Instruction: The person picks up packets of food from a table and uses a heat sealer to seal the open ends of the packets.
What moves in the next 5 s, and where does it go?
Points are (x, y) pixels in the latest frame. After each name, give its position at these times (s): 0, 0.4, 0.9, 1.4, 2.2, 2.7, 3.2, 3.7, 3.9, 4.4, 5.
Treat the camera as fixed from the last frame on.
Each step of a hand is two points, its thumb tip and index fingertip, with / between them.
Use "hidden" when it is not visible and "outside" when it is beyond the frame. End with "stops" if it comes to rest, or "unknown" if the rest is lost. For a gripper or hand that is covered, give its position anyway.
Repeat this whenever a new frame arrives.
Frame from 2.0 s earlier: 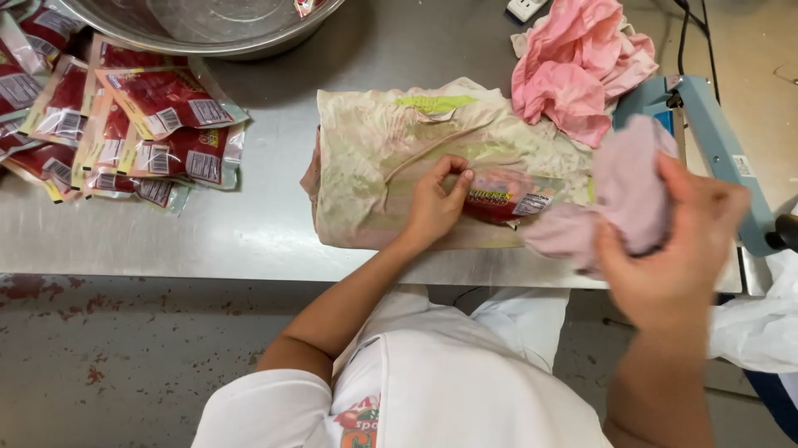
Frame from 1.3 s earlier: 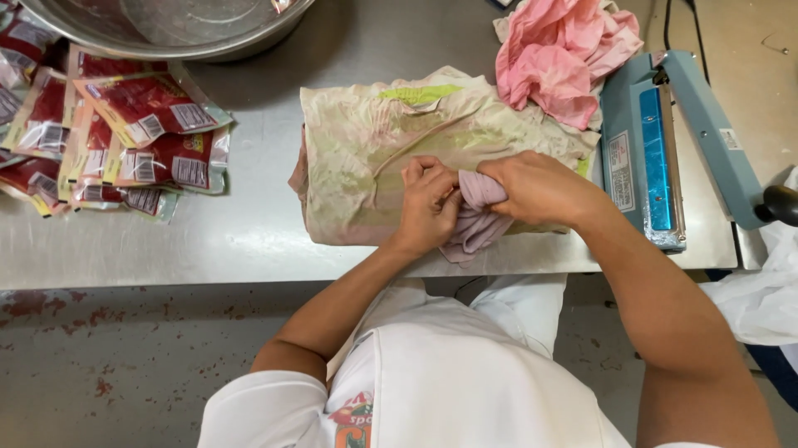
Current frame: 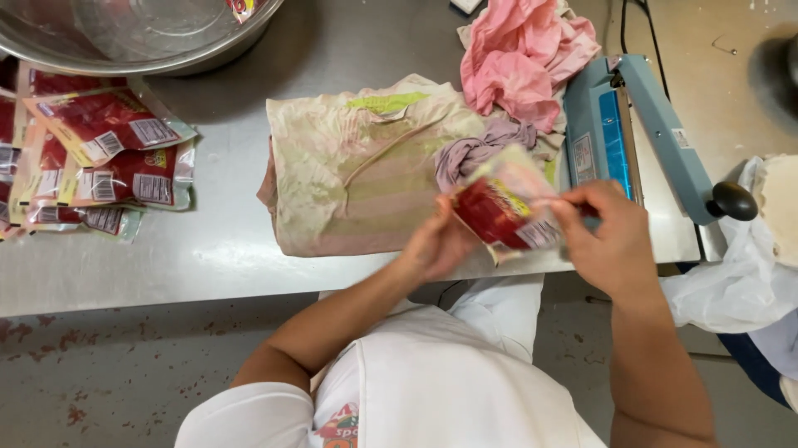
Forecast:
red chicken food packet: (505, 205) (597, 214) (597, 155) (600, 150) (596, 147) (588, 149) stops
left hand: (441, 202)/(476, 185) (567, 208)/(566, 196) (570, 172)/(561, 145) (606, 145)/(566, 141) (616, 147)/(555, 144) (587, 144)/(569, 144) (582, 149)/(569, 147) (581, 154)/(570, 147) (580, 153)/(570, 147) (570, 152)/(566, 147) (577, 152)/(567, 148)
right hand: (553, 204)/(559, 209) (656, 210)/(657, 222) (671, 160)/(670, 151) (657, 154)/(648, 154) (698, 177)/(711, 148) (676, 202)/(680, 182) (672, 208)/(676, 190) (705, 189)/(710, 170) (675, 206)/(671, 190) (671, 211)/(673, 196) (676, 205)/(667, 200)

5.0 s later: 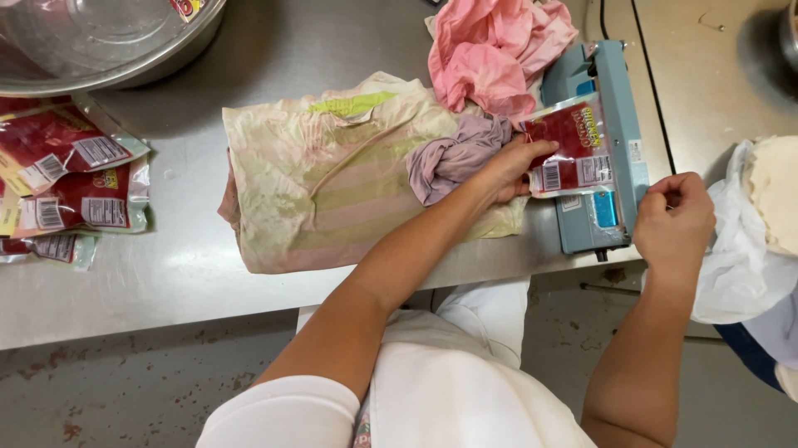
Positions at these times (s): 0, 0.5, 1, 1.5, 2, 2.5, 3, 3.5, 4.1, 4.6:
red chicken food packet: (567, 148) (455, 135) (419, 210) (408, 216) (408, 201) (391, 210) (406, 194) (409, 204) (405, 195) (262, 146)
lilac wiping rag: (455, 158) (497, 152) (556, 144) (437, 185) (475, 204) (426, 195) (436, 232) (491, 207) (506, 225) (508, 249)
stained green-striped folded cloth: (362, 174) (362, 174) (362, 174) (362, 174) (362, 174) (362, 174) (362, 174) (362, 174) (362, 174) (387, 177)
left hand: (558, 147)/(548, 143) (427, 152)/(427, 105) (398, 189)/(377, 157) (364, 197)/(362, 203) (354, 196)/(354, 202) (350, 201)/(350, 210) (346, 200)/(349, 209) (383, 219)/(379, 197) (427, 236)/(428, 234) (237, 134)/(236, 137)
right hand: (661, 203)/(652, 197) (562, 163)/(537, 146) (570, 129)/(582, 86) (416, 166)/(413, 154) (458, 226)/(454, 201) (376, 187)/(370, 172) (399, 270)/(390, 250) (477, 209)/(487, 180) (467, 235)/(484, 224) (306, 294)/(291, 262)

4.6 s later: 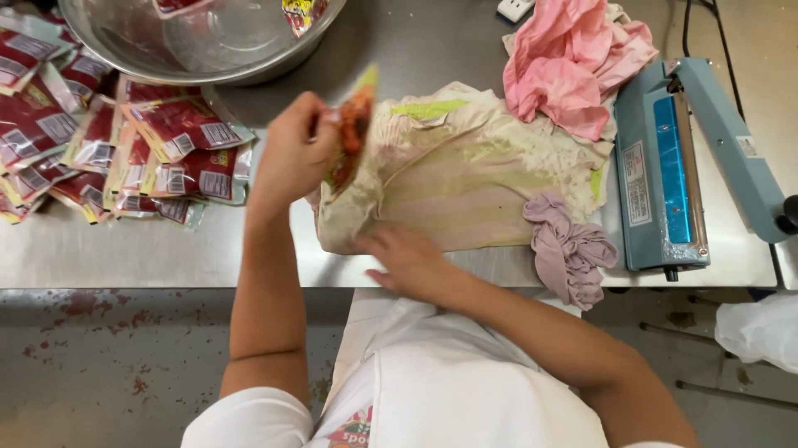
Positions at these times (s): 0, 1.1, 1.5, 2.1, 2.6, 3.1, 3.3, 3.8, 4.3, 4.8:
red chicken food packet: (353, 131) (383, 104) (323, 112) (392, 104) (493, 177) (464, 153) (470, 195) (480, 177) (479, 176) (473, 174)
lilac wiping rag: (569, 250) (569, 250) (569, 250) (569, 250) (568, 265) (498, 177) (489, 152) (507, 214) (518, 223) (590, 229)
stained green-striped folded cloth: (455, 169) (457, 175) (455, 171) (414, 190) stops
left hand: (336, 117)/(333, 121) (354, 76)/(349, 94) (289, 91)/(296, 104) (382, 87)/(375, 93) (499, 204)/(508, 195) (421, 186)/(418, 187) (425, 190)/(418, 193) (427, 181)/(421, 186) (425, 173)/(419, 173) (491, 223)/(486, 215)
right hand: (368, 271)/(359, 241) (423, 249)/(425, 205) (363, 259)/(361, 221) (301, 244)/(313, 249) (573, 276)/(578, 244) (442, 210)/(429, 177) (456, 163)/(446, 141) (491, 255)/(481, 216) (506, 257)/(495, 224) (545, 224)/(545, 208)

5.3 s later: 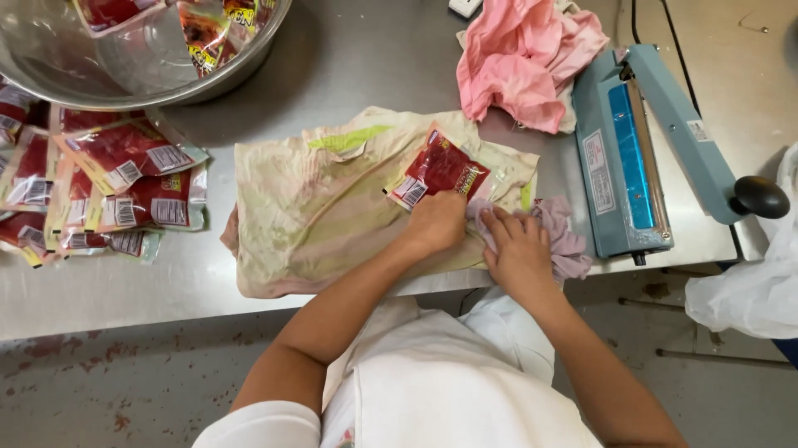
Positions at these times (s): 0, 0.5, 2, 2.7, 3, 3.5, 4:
red chicken food packet: (441, 174) (443, 170) (443, 175) (249, 236) (2, 141) (1, 156) (1, 156)
red chicken food packet: hidden hidden hidden hidden hidden (248, 24) (193, 16)
lilac wiping rag: (544, 234) (543, 238) (550, 227) (546, 238) (541, 232) (544, 230) (550, 190)
left hand: (456, 220)/(457, 215) (462, 206)/(456, 214) (454, 230)/(458, 235) (174, 187)/(170, 186) outside (244, 52)/(230, 15) (157, 2)/(176, 21)
right hand: (489, 251)/(485, 216) (487, 232)/(475, 212) (497, 200)/(490, 184) (521, 214)/(525, 195) (520, 212)/(522, 187) (521, 214)/(520, 192) (490, 230)/(496, 217)

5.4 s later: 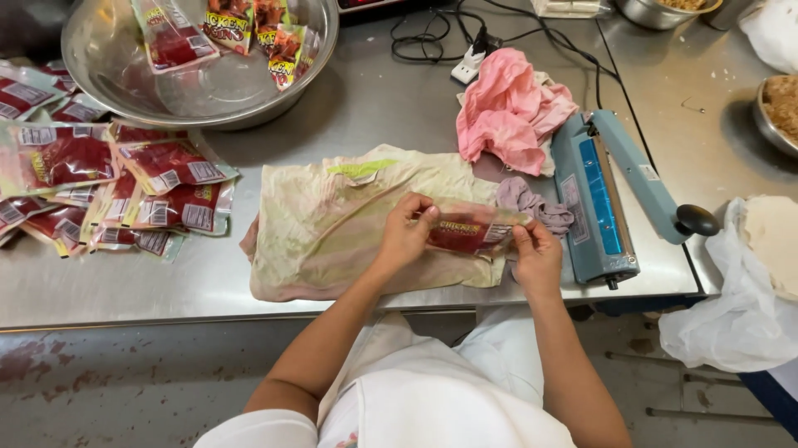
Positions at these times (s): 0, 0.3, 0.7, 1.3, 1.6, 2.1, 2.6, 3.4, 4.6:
red chicken food packet: (471, 230) (463, 230) (464, 232) (447, 217) (452, 217) (455, 225) (457, 223) (428, 227) (461, 229)
lilac wiping rag: (534, 210) (534, 210) (534, 210) (534, 210) (534, 210) (534, 210) (534, 210) (458, 198) (518, 242)
left hand: (435, 207)/(435, 207) (425, 209)/(429, 212) (423, 206)/(427, 209) (409, 194)/(407, 199) (413, 194)/(415, 196) (418, 198)/(420, 203) (414, 209)/(418, 208) (417, 207)/(417, 202) (428, 215)/(429, 214)
right hand: (514, 224)/(511, 232) (506, 229)/(505, 237) (507, 228)/(505, 235) (778, 216)/(715, 177) (489, 210)/(490, 203) (496, 214)/(493, 217) (508, 204)/(500, 208) (445, 213)/(451, 148) (537, 245)/(551, 231)

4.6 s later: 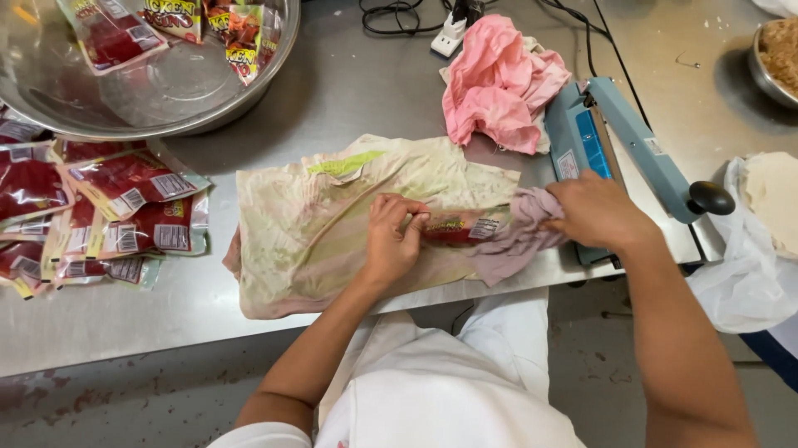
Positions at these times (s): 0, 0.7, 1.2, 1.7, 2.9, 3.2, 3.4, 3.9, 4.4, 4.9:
red chicken food packet: (461, 227) (428, 227) (461, 229) (470, 210) (575, 171) stops
lilac wiping rag: (521, 233) (451, 234) (503, 157) (494, 160) stops
blue heat sealer with lever arm: (615, 162) (615, 162) (615, 162) (615, 162) (621, 166) (608, 179) (611, 173) stops
left hand: (425, 215)/(425, 214) (426, 210)/(425, 213) (424, 211)/(424, 212) (432, 206)/(439, 198) (562, 184)/(542, 158) (567, 183)/(545, 160) stops
right hand: (542, 235)/(555, 218) (465, 231)/(461, 202) (487, 209)/(501, 163) (511, 209)/(515, 215) (672, 174)/(693, 139) (649, 216)/(658, 187) (654, 219)/(656, 192) (654, 218)/(654, 197) (671, 207)/(671, 187) (652, 210)/(642, 215)

